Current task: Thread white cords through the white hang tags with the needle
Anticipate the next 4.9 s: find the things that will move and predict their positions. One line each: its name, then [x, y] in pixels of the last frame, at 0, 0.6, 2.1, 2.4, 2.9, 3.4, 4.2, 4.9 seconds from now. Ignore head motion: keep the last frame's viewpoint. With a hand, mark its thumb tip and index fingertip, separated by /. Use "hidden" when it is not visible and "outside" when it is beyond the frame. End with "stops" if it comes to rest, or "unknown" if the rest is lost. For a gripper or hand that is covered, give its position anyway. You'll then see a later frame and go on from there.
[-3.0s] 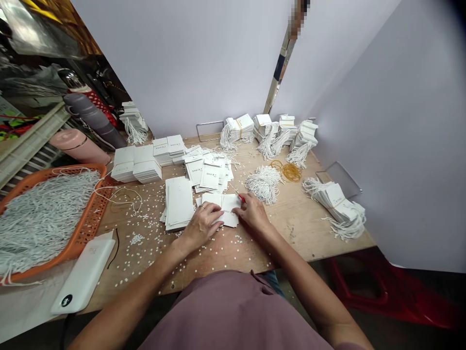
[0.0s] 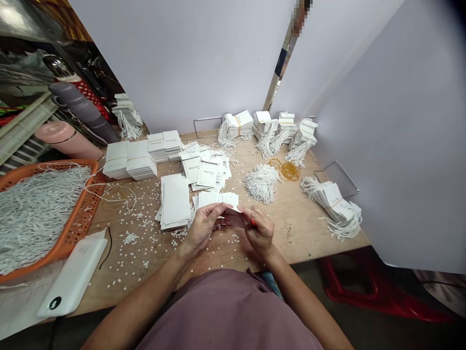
red-handled needle: [250, 220] [254, 210] [260, 215] [251, 206] [278, 211] [257, 207] [250, 203] [259, 209]
small printed white hang tag: [232, 217] [240, 208] [240, 228] [242, 229] [246, 232] [232, 226] [228, 224] [235, 231]
large plain white hang tag: [175, 199] [175, 199] [180, 201] [231, 219] [226, 217] [230, 220] [228, 218] [226, 221]
left hand: [228, 206]/[233, 209] [227, 210]/[224, 199] [178, 220]/[188, 210] [223, 239]/[221, 216] [224, 204]/[223, 205] [226, 204]/[229, 205] [224, 202]/[226, 201] [224, 202]/[225, 210]
right hand: [244, 217]/[238, 208] [247, 210]/[241, 208] [244, 214]/[240, 210] [230, 211]/[228, 210] [258, 216]/[260, 203] [239, 213]/[243, 206] [234, 211]/[238, 204] [240, 219]/[243, 210]

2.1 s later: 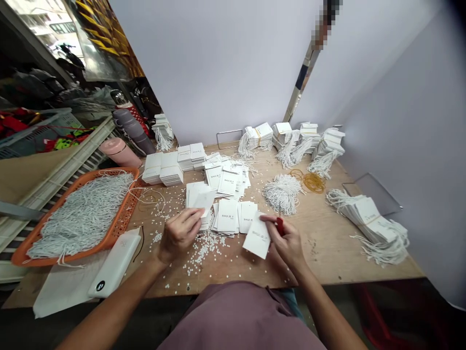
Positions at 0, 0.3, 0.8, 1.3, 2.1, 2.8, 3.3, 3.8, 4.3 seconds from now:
red-handled needle: [280, 224] [270, 214] [299, 221] [277, 215] [270, 211] [279, 217] [270, 213] stops
small printed white hang tag: [258, 235] [261, 237] [266, 240] [252, 232] [249, 230] [254, 237] [249, 232] [250, 233] [247, 236]
large plain white hang tag: [203, 204] [250, 225] [245, 223] [250, 226] [247, 223] [245, 226] [245, 227] [247, 227] [247, 233]
left hand: [201, 221]/[209, 213] [242, 243]/[240, 221] [244, 209]/[242, 211] [245, 210]/[248, 211] [243, 208]/[245, 207] [244, 207]/[245, 216] [243, 207]/[247, 211] [250, 216]/[250, 213] [248, 217]/[250, 213]
right hand: [263, 221]/[259, 218] [250, 217]/[247, 216] [278, 224]/[280, 211] [258, 220]/[262, 213] [253, 218]/[257, 211] [260, 225]/[262, 217] [252, 220]/[255, 213] [251, 219]/[258, 209] [255, 217]/[252, 212]

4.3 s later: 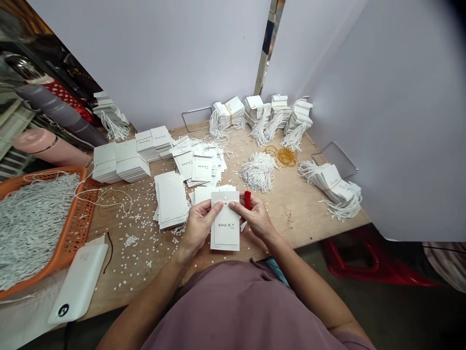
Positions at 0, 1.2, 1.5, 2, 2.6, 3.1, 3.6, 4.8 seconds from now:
red-handled needle: [248, 198] [266, 207] [256, 219] [310, 211] [319, 202] [290, 171] [280, 172] [256, 195]
small printed white hang tag: [226, 224] [230, 223] [235, 226] [281, 230] [286, 221] [276, 190] [271, 199] [238, 207]
large plain white hang tag: [225, 221] [228, 224] [233, 227] [276, 229] [282, 220] [272, 192] [265, 203] [234, 208]
white cord: hidden hidden hidden hidden [268, 149] [268, 166] [256, 172] [244, 190]
left hand: [224, 204]/[227, 200] [227, 206]/[227, 207] [239, 211]/[239, 209] [252, 177]/[257, 180] [273, 138]/[270, 143] [275, 163]/[271, 165] [256, 167]/[254, 164] [243, 191]/[240, 197]
right hand: [231, 203]/[229, 198] [254, 207]/[245, 203] [246, 214]/[242, 206] [300, 207]/[294, 204] [309, 198]/[303, 194] [287, 165]/[276, 166] [278, 170]/[268, 171] [250, 194]/[241, 185]

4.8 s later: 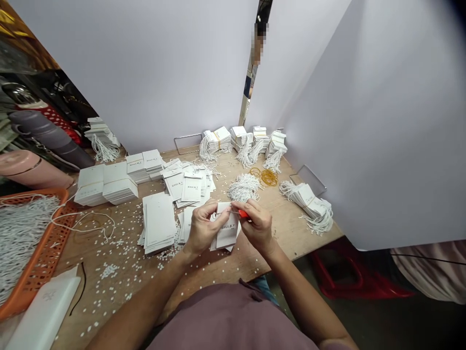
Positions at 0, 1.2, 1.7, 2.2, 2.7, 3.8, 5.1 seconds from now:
red-handled needle: [242, 213] [246, 208] [243, 207] [259, 180] [251, 188] [251, 223] [248, 228]
small printed white hang tag: [227, 226] [216, 223] [215, 223] [212, 250] [188, 186] [188, 197] [188, 197]
large plain white hang tag: [224, 227] [214, 221] [214, 221] [209, 252] [188, 189] [188, 200] [188, 200]
white cord: [232, 209] [230, 215] [231, 219] [237, 205] hidden hidden hidden
left hand: [231, 210]/[229, 216] [215, 225]/[225, 214] [216, 224]/[220, 220] [222, 230]/[225, 236] [197, 175]/[188, 163] [160, 222]/[157, 206] [168, 239]/[167, 225]
right hand: [237, 213]/[229, 204] [223, 224]/[222, 212] [221, 223]/[224, 221] [246, 182]/[249, 187] [238, 191]/[238, 189] [242, 224]/[247, 230] [241, 230]/[244, 236]

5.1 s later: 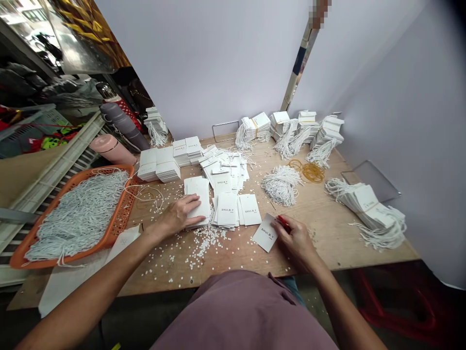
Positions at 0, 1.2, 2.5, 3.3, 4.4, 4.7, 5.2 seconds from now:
red-handled needle: [282, 222] [278, 222] [263, 194] [279, 218] [268, 218] [257, 235] [270, 236]
small printed white hang tag: [267, 233] [265, 236] [253, 207] hidden hidden hidden [258, 219]
large plain white hang tag: [197, 199] [195, 199] [257, 205] [267, 224] [274, 209] [268, 209] [274, 214]
left hand: [204, 216]/[203, 204] [195, 203]/[190, 188] [232, 196]/[230, 195] [248, 213]/[248, 206] [246, 215]/[239, 195] [249, 219]/[240, 195] [241, 208]/[237, 204]
right hand: [274, 222]/[276, 228] [272, 224]/[274, 231] [245, 196]/[249, 204] [268, 212]/[263, 201] [248, 223]/[245, 215] [255, 231]/[246, 215] [262, 224]/[253, 215]

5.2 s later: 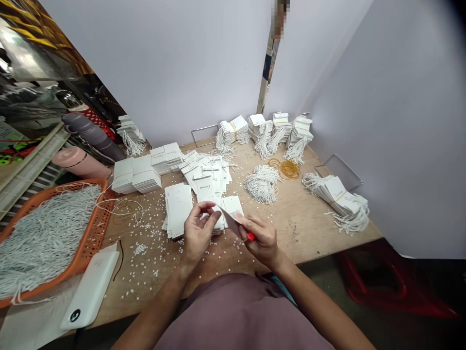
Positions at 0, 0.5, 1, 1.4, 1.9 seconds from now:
red-handled needle: [250, 236] [249, 239] [260, 223] [259, 224] [303, 204]
small printed white hang tag: [233, 222] [231, 215] [237, 235] [235, 238] [266, 211]
left hand: [220, 212]/[217, 209] [223, 217]/[228, 215] [228, 222]/[227, 212] [226, 221]/[228, 214] [221, 207]/[218, 200]
right hand: [242, 226]/[232, 218] [243, 229]/[234, 216] [243, 221]/[239, 229] [242, 221]/[237, 225] [277, 207]/[276, 194]

